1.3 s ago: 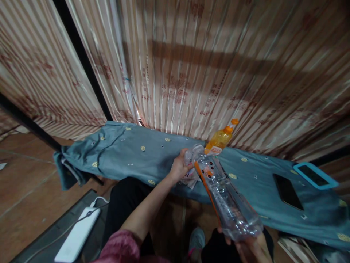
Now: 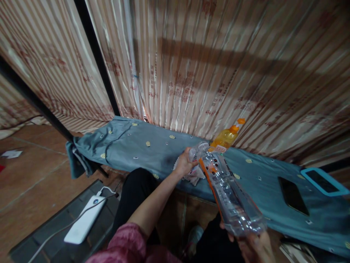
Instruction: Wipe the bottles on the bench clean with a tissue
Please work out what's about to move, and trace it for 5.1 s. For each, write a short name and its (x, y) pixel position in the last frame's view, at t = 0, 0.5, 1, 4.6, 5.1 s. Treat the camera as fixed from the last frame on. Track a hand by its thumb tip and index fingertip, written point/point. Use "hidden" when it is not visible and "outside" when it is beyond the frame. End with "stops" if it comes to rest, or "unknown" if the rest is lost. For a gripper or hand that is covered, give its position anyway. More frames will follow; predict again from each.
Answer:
left hand: (198, 162)/(195, 153) (199, 162)/(195, 152) (199, 162)/(195, 152) (201, 151)/(198, 151) (202, 151)/(199, 150)
right hand: (248, 225)/(241, 209) (245, 224)/(239, 213) (245, 224)/(241, 199) unknown

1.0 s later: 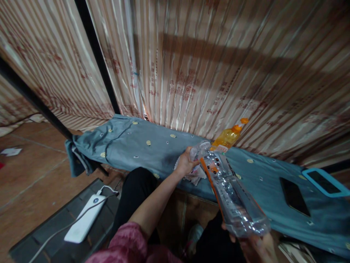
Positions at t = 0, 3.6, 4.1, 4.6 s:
left hand: (200, 162)/(196, 151) (202, 151)/(200, 150) stops

